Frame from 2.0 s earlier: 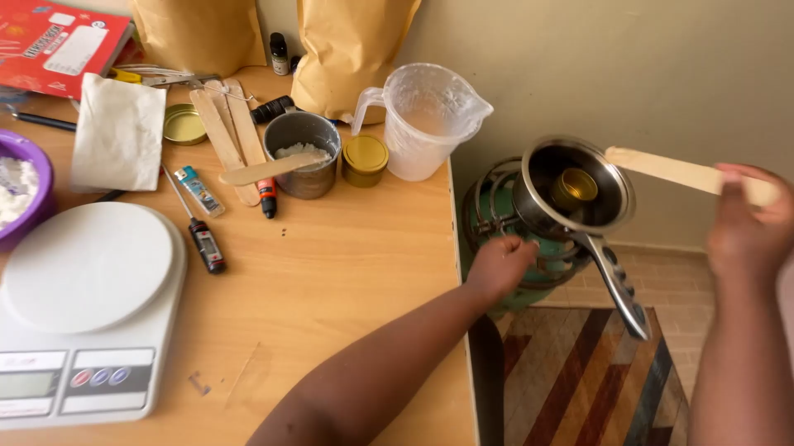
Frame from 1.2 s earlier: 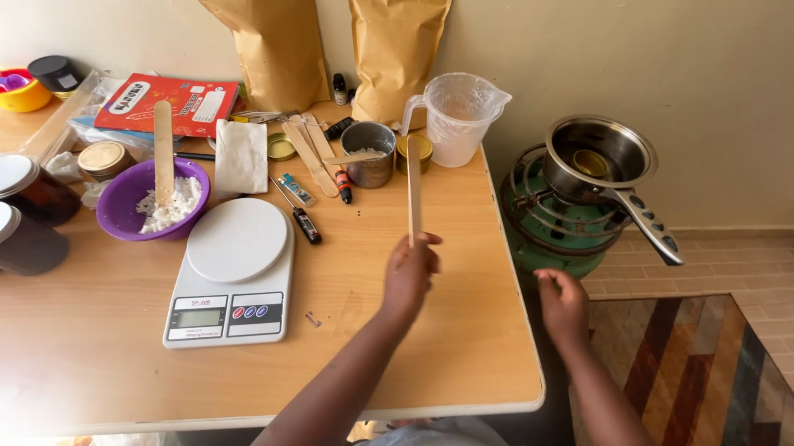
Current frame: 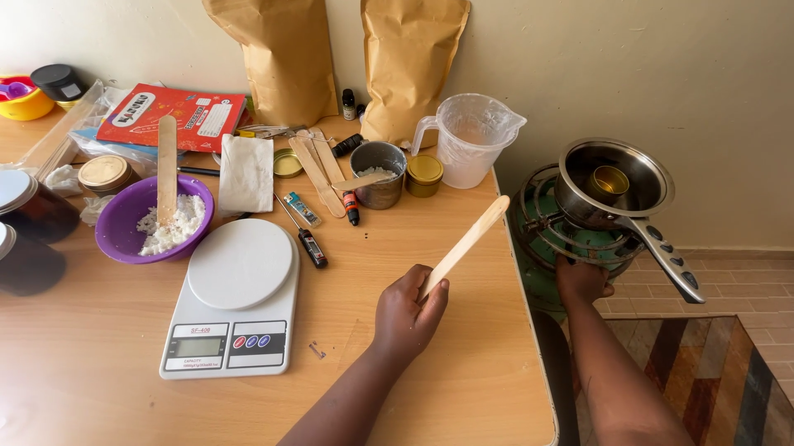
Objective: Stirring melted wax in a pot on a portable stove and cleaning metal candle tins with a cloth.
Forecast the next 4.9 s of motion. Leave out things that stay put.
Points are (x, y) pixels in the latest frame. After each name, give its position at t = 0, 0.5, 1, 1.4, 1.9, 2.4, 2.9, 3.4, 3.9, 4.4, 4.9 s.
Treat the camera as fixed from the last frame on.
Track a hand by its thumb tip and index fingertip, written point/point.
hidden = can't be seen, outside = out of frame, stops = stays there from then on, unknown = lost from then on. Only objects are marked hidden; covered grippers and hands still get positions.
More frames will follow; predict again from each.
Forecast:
wooden stirring stick: (465, 245) (469, 247) (470, 249) (464, 262) (632, 178) (614, 138) (595, 152) (614, 155) (635, 146) (696, 141) (676, 163)
open gold candle tin: (609, 182) (609, 182) (609, 182) (609, 182) (609, 182) (609, 182) (579, 169) (582, 162) (603, 139) (653, 112) (641, 131)
left hand: (441, 284)/(438, 286) (444, 284)/(441, 289) (445, 280)/(441, 287) (462, 278)/(489, 296) (618, 244)/(609, 228) (589, 250)/(578, 273) (585, 252)/(577, 273) (583, 254)/(577, 275) (581, 256)/(576, 275) (590, 257)/(585, 277) (420, 222)/(420, 220)
right hand: (564, 255)/(568, 276) (565, 255)/(566, 273) (567, 253)/(569, 273) (561, 296)/(537, 297) (665, 239)/(652, 235) (661, 157)/(666, 177) (632, 163)/(640, 176) (659, 175)/(658, 187) (673, 174)/(674, 183) (730, 172)/(728, 174) (697, 227)/(688, 221)

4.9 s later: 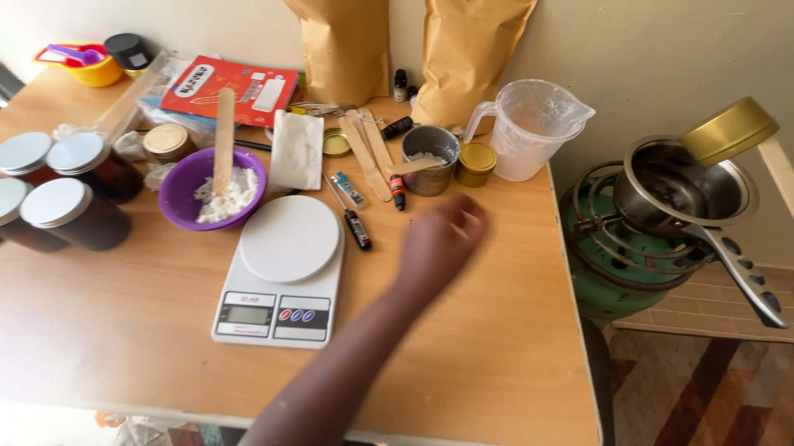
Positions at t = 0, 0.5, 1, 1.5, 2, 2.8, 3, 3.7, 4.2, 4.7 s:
wooden stirring stick: (779, 171) (608, 275) (609, 297) (598, 303) (591, 302) (570, 290) stops
open gold candle tin: (728, 131) (540, 214) (525, 227) (504, 240) (480, 250) (456, 234) (454, 233) (485, 241) (468, 252) (481, 260)
flat white paper towel: (296, 150) (298, 135) (315, 119) (480, 274) (497, 287) (480, 267) (471, 268) (480, 266) (483, 280) (501, 286)
left hand: (476, 215)/(475, 212) (302, 173)/(297, 168) (315, 136)/(312, 152) (470, 221)/(505, 220) (458, 228)/(493, 241) (433, 216)/(471, 220) (431, 216)/(463, 221) (434, 219)/(433, 219) (446, 260)/(473, 221) (457, 276)/(485, 236)
right hand: (787, 246)/(775, 238) (649, 311)/(637, 309) (640, 321)/(632, 327) (636, 325)/(624, 318) (629, 304)/(614, 298) (526, 259)/(522, 226) (517, 244)/(495, 230) (543, 236)/(501, 223) (533, 240)/(495, 230) (538, 241)/(506, 238)

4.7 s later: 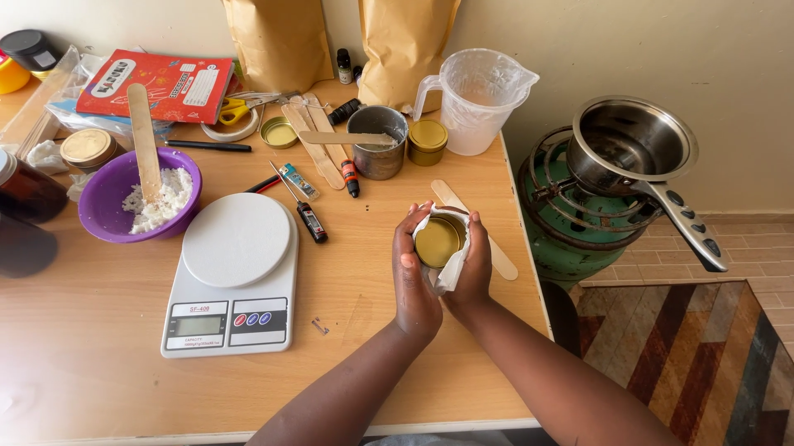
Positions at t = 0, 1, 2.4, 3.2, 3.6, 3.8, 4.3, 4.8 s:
open gold candle tin: (439, 239) (428, 257) (459, 230) (421, 247) (415, 244) (416, 254) (409, 260) (409, 260)
flat white paper towel: (448, 264) (443, 270) (456, 257) (425, 265) (427, 264) (421, 281) (412, 286) (412, 286)
left hand: (399, 259)/(427, 215) (373, 249)/(436, 221) (412, 265)/(431, 206) (378, 247)/(389, 208) (367, 219)/(405, 204) (362, 208)/(394, 204) (47, 254)/(76, 243) (32, 180)/(80, 192)
right hand: (483, 214)/(452, 215) (482, 222)/(450, 231) (471, 213)/(440, 220) (470, 222)/(425, 224) (454, 218)/(427, 220) (450, 223)/(438, 211) (452, 248)/(458, 233) (442, 245)/(441, 235)

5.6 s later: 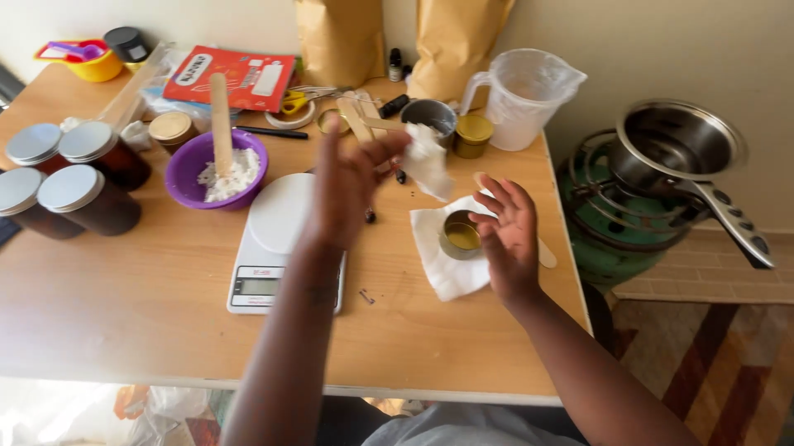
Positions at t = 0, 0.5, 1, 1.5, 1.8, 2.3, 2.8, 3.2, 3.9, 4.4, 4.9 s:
open gold candle tin: (462, 234) (462, 234) (462, 234) (462, 234) (449, 234) (452, 221) (457, 218) (456, 216) (453, 221) (456, 222) (447, 218)
crumpled white tissue: (426, 161) (475, 200) (479, 201) (462, 210) (456, 217) (448, 221) hidden hidden (449, 224) (451, 219) (446, 213)
left hand: (331, 124)/(409, 133) (462, 192)/(458, 174) (477, 207)/(475, 188) (444, 271)/(429, 188) (448, 276)/(432, 203) (466, 248)/(453, 205) (467, 240)/(456, 201) (459, 228)/(456, 202) (465, 244)/(457, 204) stops
right hand: (484, 225)/(504, 183) (485, 205)/(488, 190) (499, 193)/(497, 191) (462, 219)/(473, 208) (457, 227)/(459, 224) (460, 233)/(456, 248) (465, 224)/(465, 254) (444, 219)/(464, 241) (469, 201)/(450, 221) (473, 209)/(480, 249) (459, 223)/(452, 218)

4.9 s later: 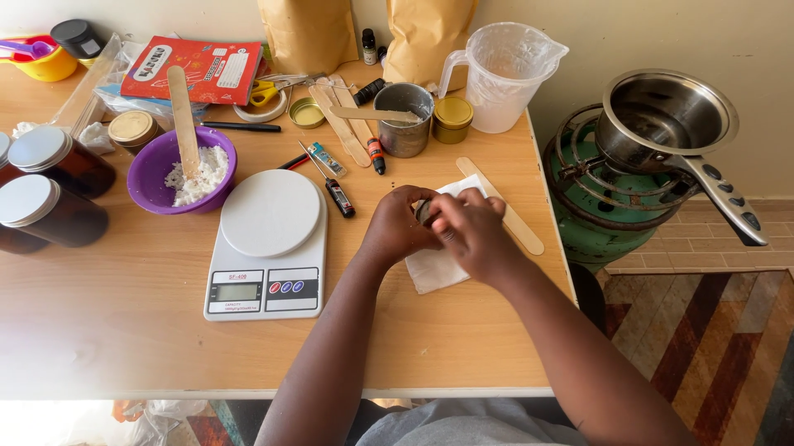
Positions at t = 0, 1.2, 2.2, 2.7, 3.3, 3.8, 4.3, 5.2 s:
crumpled white tissue: (423, 211) hidden (442, 231) (439, 227) (431, 215) (430, 213) (446, 217) (450, 234)
right hand: (435, 221)/(431, 214) (398, 247)/(442, 231) (461, 197)/(443, 220) (456, 199)/(450, 241) (467, 202)/(448, 204) (436, 221)/(437, 188) (448, 208)/(465, 181) (461, 230)/(460, 238)

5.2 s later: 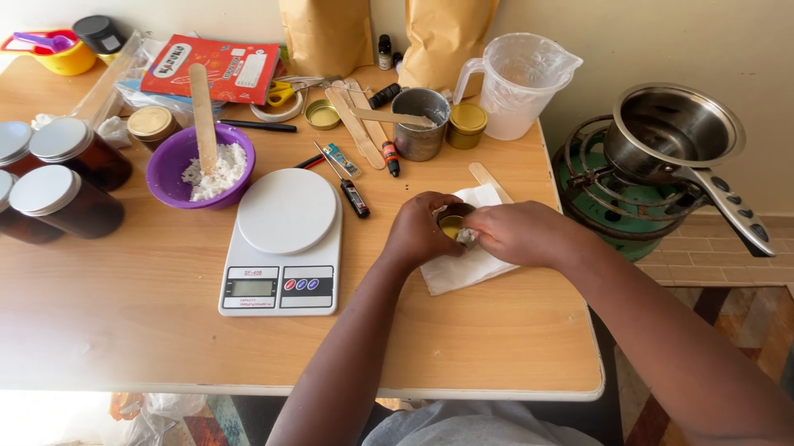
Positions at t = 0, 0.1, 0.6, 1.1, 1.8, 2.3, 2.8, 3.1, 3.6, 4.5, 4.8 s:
crumpled white tissue: (466, 235) (467, 233) (454, 227) (456, 222) (484, 204) (491, 201) (477, 201) (454, 225) (453, 224) stops
right hand: (478, 232)/(475, 240) (482, 232)/(475, 243) (465, 234)/(454, 237) (461, 230)/(455, 224) (490, 208)/(487, 194) (499, 207)/(501, 192) (475, 218)/(480, 201) (476, 228)/(465, 235) (481, 242)/(470, 254) (465, 238)/(468, 246) (461, 231)/(462, 238)

